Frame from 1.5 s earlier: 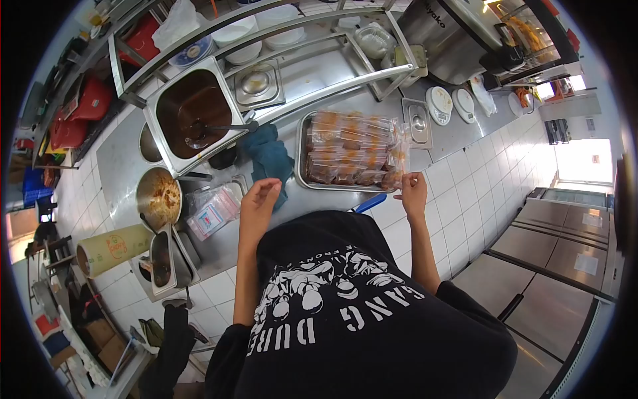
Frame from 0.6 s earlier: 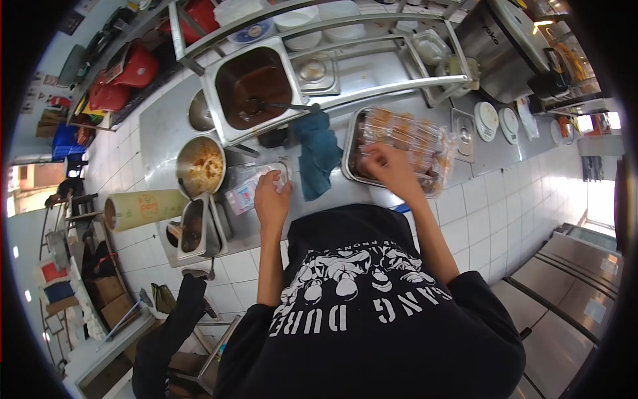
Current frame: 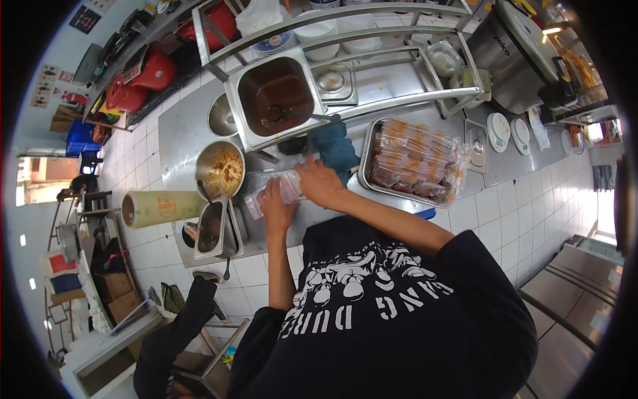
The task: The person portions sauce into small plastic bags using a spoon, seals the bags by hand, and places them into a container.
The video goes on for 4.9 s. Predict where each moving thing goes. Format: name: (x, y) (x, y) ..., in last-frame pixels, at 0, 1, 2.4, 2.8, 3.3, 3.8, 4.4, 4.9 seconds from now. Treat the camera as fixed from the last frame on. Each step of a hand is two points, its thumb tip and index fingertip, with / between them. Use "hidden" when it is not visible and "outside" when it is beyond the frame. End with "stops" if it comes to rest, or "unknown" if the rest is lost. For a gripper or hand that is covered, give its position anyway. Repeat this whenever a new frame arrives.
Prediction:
black-handled sauce spoon: (299, 115) (299, 115) (299, 115) (299, 115) (299, 115) (299, 115) (299, 115) (312, 111)
small clear zip bag: (289, 184) (304, 182) (324, 194) (322, 192) (317, 191) (319, 188) (328, 198) (335, 201)
left hand: (295, 206)/(277, 180) (309, 184)/(302, 175) (327, 193)/(329, 197) (320, 190)/(319, 195) (309, 185)/(317, 189) (327, 195)/(323, 178) (327, 197)/(334, 193) (326, 199)/(341, 191)
right hand: (304, 184)/(302, 171) (303, 172)/(308, 171) (327, 189)/(334, 195) (327, 184)/(332, 186) (320, 194)/(319, 194) (330, 180)/(327, 185) (317, 121)/(324, 108) (322, 103)/(319, 106)

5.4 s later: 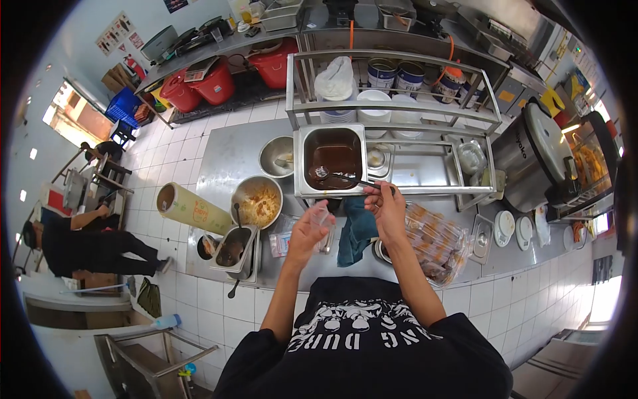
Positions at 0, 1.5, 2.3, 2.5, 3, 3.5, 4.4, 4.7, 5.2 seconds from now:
black-handled sauce spoon: (360, 182) (362, 161) hidden hidden hidden (354, 185) stops
small clear zip bag: (319, 218) (307, 177) (336, 187) (341, 186) (345, 194) (343, 205) (375, 248) (450, 257) (459, 275)
left hand: (328, 230)/(325, 205) (326, 179)/(311, 164) (325, 187)/(326, 178) (326, 184)/(331, 179) (339, 189)/(340, 188) (335, 197)/(336, 196) (372, 253)/(373, 246) (373, 262)/(372, 252) (365, 261)/(364, 254)
right hand: (385, 183)/(376, 183) (401, 172)/(391, 169) (355, 185)/(351, 181) (361, 183)/(355, 181) (363, 192)/(359, 188) (350, 198)/(349, 196) (385, 242)/(385, 241) (463, 252)/(462, 250) (455, 269)/(460, 275)

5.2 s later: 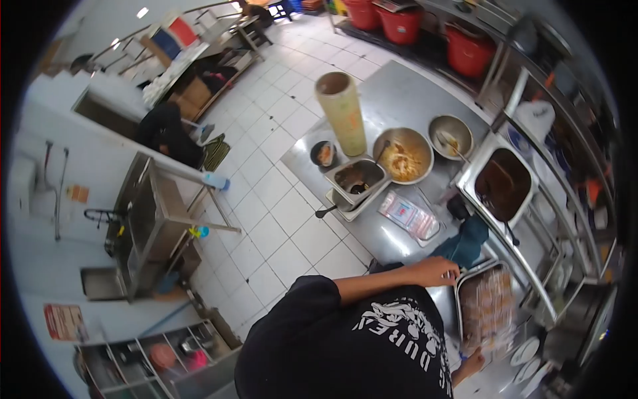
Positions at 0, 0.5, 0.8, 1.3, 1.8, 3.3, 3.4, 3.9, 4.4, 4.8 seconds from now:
small clear zip bag: (477, 354) (488, 350) (490, 345) (487, 345) hidden hidden hidden hidden hidden hidden
left hand: (454, 284)/(455, 278) (452, 273)/(453, 267) (457, 273)/(457, 267) (454, 273)/(454, 267) (454, 267)/(453, 261) (449, 260)/(448, 253) (449, 261)/(448, 254) (444, 265)/(446, 254) (420, 257)/(427, 242) (420, 246)/(425, 232)
right hand: (481, 347)/(476, 354) (478, 344)/(476, 349) (484, 346)/(483, 348) (480, 341)/(480, 351) (507, 313)/(506, 314) (494, 284)/(495, 284) (495, 283)/(495, 284) (482, 273)/(482, 271) (434, 256)/(443, 246) (430, 247)/(437, 235)

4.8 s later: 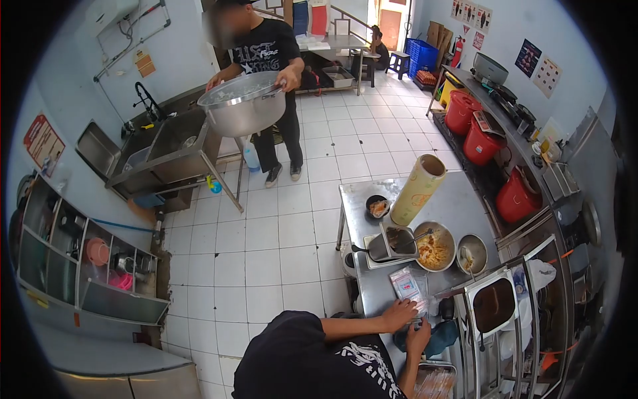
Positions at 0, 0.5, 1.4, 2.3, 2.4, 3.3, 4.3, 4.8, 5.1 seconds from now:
small clear zip bag: hidden (420, 308) (423, 311) (428, 332) (426, 333) (417, 345) (414, 346) (428, 345) (428, 343)
left hand: (405, 320)/(415, 311) (409, 311)/(412, 305) (414, 322)/(424, 310) (424, 338)/(430, 328) (423, 342)/(427, 335) (419, 343)/(416, 343) (421, 339)/(421, 335) (426, 339)/(425, 346) (437, 337)/(441, 347)
right hand: (411, 325)/(422, 319) (414, 310)/(416, 310) (418, 312)/(418, 316) (435, 332)/(432, 337) (434, 333)/(430, 339) (423, 345)/(418, 347) (410, 348)/(412, 347) (431, 346)/(423, 347) (424, 347)/(417, 348)

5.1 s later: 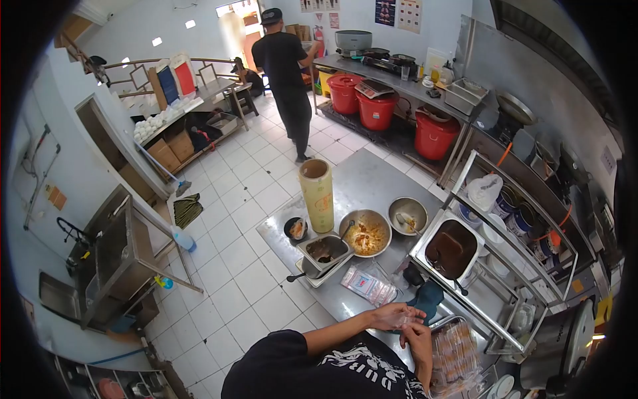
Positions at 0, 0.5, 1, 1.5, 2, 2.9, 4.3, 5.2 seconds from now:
black-handled sauce spoon: (452, 278) (452, 278) (452, 278) (452, 278) (451, 267) (447, 272) (466, 265) (462, 255)
small clear zip bag: (407, 320) (400, 331) (403, 324) (397, 313) (388, 328) (412, 250) (434, 247) (439, 250)
left hand: (411, 310)/(421, 316) (409, 328)/(409, 336) (396, 339)/(402, 336) (402, 314)/(405, 310) (389, 318)/(398, 322) (421, 263)/(418, 238) (443, 259)/(440, 240) (443, 258)/(441, 238)
right hand: (405, 325)/(400, 329) (411, 326)/(402, 323) (414, 324)/(405, 322) (454, 305)/(453, 300) (464, 268)/(461, 266) (469, 294)/(462, 288) (485, 283)/(480, 276) (454, 258)/(456, 256)

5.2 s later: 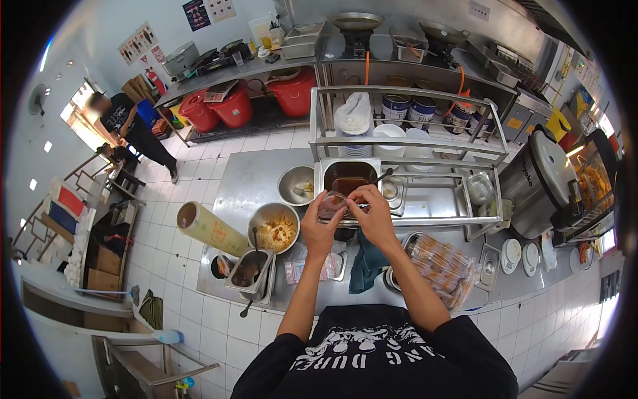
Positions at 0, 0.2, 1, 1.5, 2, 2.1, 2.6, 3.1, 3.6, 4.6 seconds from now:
small clear zip bag: (332, 205) (342, 207) (346, 219) (349, 242) (339, 262) (339, 261) (358, 263) (363, 266) (357, 259) (415, 263)
left hand: (342, 208)/(327, 192) (333, 206)/(333, 200) (338, 209)/(340, 207) (347, 239)/(346, 237) (333, 256)/(335, 256) (337, 256)/(339, 256) (362, 258)/(360, 257) (361, 262)/(358, 262) (351, 258)/(350, 256) (365, 263)/(363, 254)
right hand: (351, 202)/(352, 199) (357, 198)/(358, 195) (349, 210)/(351, 207) (352, 239)/(354, 237) (377, 263)/(375, 253) (377, 261)/(376, 254) (367, 261)/(368, 251) (366, 266)/(373, 263) (370, 251)/(376, 239) (418, 261)/(416, 262)

